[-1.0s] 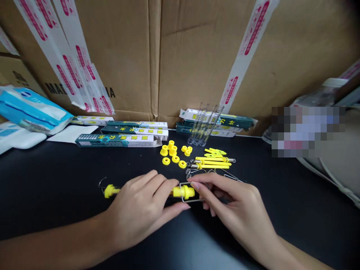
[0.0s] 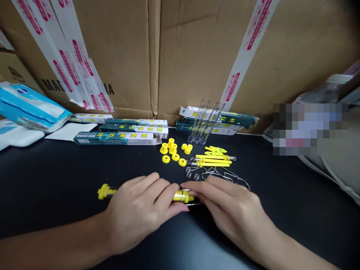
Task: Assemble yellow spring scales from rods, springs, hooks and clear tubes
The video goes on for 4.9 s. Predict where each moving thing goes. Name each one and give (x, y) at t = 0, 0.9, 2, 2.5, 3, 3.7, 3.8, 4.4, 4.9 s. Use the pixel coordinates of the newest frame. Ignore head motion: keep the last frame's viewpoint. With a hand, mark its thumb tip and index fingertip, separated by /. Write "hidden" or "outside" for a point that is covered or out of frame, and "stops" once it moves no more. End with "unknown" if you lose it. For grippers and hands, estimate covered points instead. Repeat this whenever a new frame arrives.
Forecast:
yellow spring scale with clear tube: (146, 194) (146, 197) (150, 199) (149, 200) (148, 199) (150, 202) (150, 202) (152, 196) (155, 197)
metal wire loop handle: (195, 198) (196, 200) (201, 205) (198, 203) (199, 206) (201, 210) (202, 211) (201, 209) (203, 206)
left hand: (188, 205)/(176, 191) (187, 204)/(181, 192) (192, 209)/(183, 188) (179, 205)/(184, 194) (183, 203)/(183, 190) (194, 210)/(181, 195) (193, 211)/(180, 196) (193, 211)/(181, 185) (184, 206)/(184, 186)
right hand: (200, 191)/(182, 188) (193, 187)/(191, 203) (209, 200)/(194, 206) (208, 203)/(192, 204) unknown

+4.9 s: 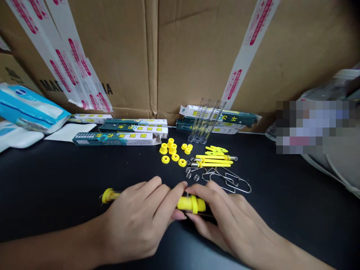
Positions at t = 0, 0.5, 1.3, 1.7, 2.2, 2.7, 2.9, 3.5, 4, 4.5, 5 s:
yellow spring scale with clear tube: (153, 200) (155, 206) (163, 196) (174, 192) (178, 181) (188, 175) (190, 175) (189, 175) (188, 174) (195, 168) (204, 161)
metal wire loop handle: (202, 210) (205, 222) (206, 204) (220, 186) (225, 174) (227, 154) (229, 156) (238, 158) (234, 157) (213, 162) (222, 155)
left hand: (182, 210)/(183, 188) (181, 219)/(182, 199) (186, 207)/(182, 183) (181, 195)/(175, 183) (171, 186)/(169, 182) (171, 186)/(181, 173) (172, 190)/(184, 172) (174, 189)/(180, 172) (173, 189)/(177, 177) (178, 186)/(171, 179) (165, 173)/(172, 169)
right hand: (195, 211)/(188, 189) (191, 230)/(193, 212) (195, 205)/(193, 194) (213, 194)/(203, 179) (213, 188)/(207, 168) (223, 166)/(214, 154) (223, 164)/(217, 155) (224, 160)/(213, 147) (256, 147)/(212, 143) (229, 154)/(218, 141) (237, 143)/(223, 142)

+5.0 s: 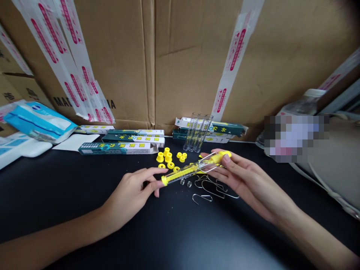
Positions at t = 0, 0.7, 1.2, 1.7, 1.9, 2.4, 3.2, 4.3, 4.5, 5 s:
yellow spring scale with clear tube: (194, 168) (194, 164) (202, 166) (213, 160) (213, 159) (213, 164) (209, 195) (204, 182) (205, 181) (211, 181)
metal wire loop handle: (209, 163) (208, 154) (219, 155) (230, 152) (231, 151) (230, 155) (209, 171) (215, 169) (217, 169) (223, 173)
long green and white carton: (118, 149) (118, 149) (118, 149) (117, 146) (118, 147) (110, 155) (146, 134) (165, 164) (162, 161) (159, 159)
left hand: (161, 179)/(168, 175) (164, 180)/(164, 189) (166, 186)/(170, 183) (145, 151)/(148, 139) (144, 151)/(149, 145) (144, 154)/(147, 143) (119, 89)/(115, 82) (160, 146)/(155, 136) (158, 147)/(155, 138) (159, 147)/(151, 144)
right hand: (220, 153)/(210, 151) (217, 154)/(209, 149) (214, 155)/(206, 156) (226, 148)/(216, 149) (223, 153)/(216, 150) (218, 160)/(215, 153) (199, 177)/(193, 172) (192, 185)/(199, 167) (194, 184)/(202, 168) (194, 179)/(204, 170)

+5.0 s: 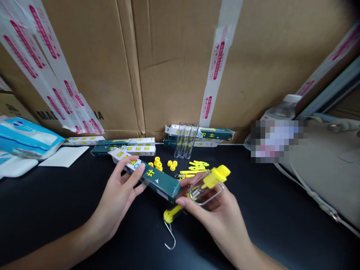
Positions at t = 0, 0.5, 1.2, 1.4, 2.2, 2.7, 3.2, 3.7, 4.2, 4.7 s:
yellow spring scale with clear tube: (194, 197) (195, 198) (190, 203) (191, 197) (213, 171) (214, 162) (268, 125) (270, 80) (216, 140) (225, 149)
metal wire loop handle: (205, 189) (205, 195) (201, 191) (204, 184) (224, 162) (230, 154) (307, 113) (308, 57) (230, 129) (243, 139)
long green and white carton: (147, 174) (147, 176) (150, 180) (139, 172) (131, 190) (139, 189) (148, 186) (144, 183) (125, 211) (121, 203)
left hand: (145, 163)/(139, 158) (145, 165)/(138, 165) (150, 167)/(138, 148) (147, 167)/(124, 139) (147, 187)/(147, 167) (151, 177)/(150, 184) (161, 197)/(146, 185) (185, 162)/(171, 139) (174, 187)/(178, 162) (168, 195)/(171, 178)
right hand: (178, 196)/(189, 186) (177, 201)/(187, 192) (172, 211)/(186, 191) (181, 195)/(188, 186) (213, 162)/(215, 161) (215, 156)/(221, 153) (262, 123)/(274, 114) (255, 66)/(263, 70) (214, 133)/(217, 133) (227, 141)/(230, 130)

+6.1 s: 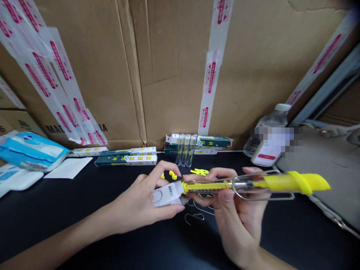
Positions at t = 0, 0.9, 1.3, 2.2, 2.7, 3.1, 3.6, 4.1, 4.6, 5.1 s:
yellow spring scale with clear tube: (247, 184) (189, 187) (184, 185) (180, 190) (178, 190) (179, 194) hidden hidden hidden hidden
metal wire loop handle: (262, 186) (196, 183) (188, 184) hidden hidden hidden hidden hidden hidden hidden
left hand: (182, 207)/(179, 179) (181, 204)/(175, 182) (182, 205)/(174, 183) (180, 206)/(173, 184) (181, 205)/(173, 182) (183, 208)/(176, 187) (183, 202)/(173, 188) (184, 217)/(175, 199) (178, 199)/(173, 189) (181, 203)/(174, 176)
right hand: (223, 184)/(242, 172) (189, 192)/(183, 181) (187, 185)/(183, 178) (185, 193)/(178, 187) (184, 194)/(182, 198) (179, 197)/(181, 203) (182, 198)/(184, 180) (176, 205)/(180, 166) (182, 195)/(180, 183) (180, 197)/(178, 193)

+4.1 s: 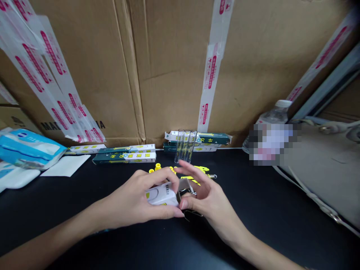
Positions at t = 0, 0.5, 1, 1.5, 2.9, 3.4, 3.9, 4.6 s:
long green and white carton: (139, 205) (140, 198) (141, 199) (140, 200) (128, 144) stops
left hand: (183, 215)/(173, 197) (177, 196)/(172, 186) (180, 200)/(173, 173) (181, 207)/(173, 181) (156, 145)/(155, 140) (141, 158)/(143, 138) (136, 158)/(141, 142) (163, 144)/(164, 133)
right hand: (175, 202)/(179, 163) (180, 193)/(179, 181) (179, 195)/(177, 190) (180, 200)/(177, 207) (169, 261)/(147, 246) unknown

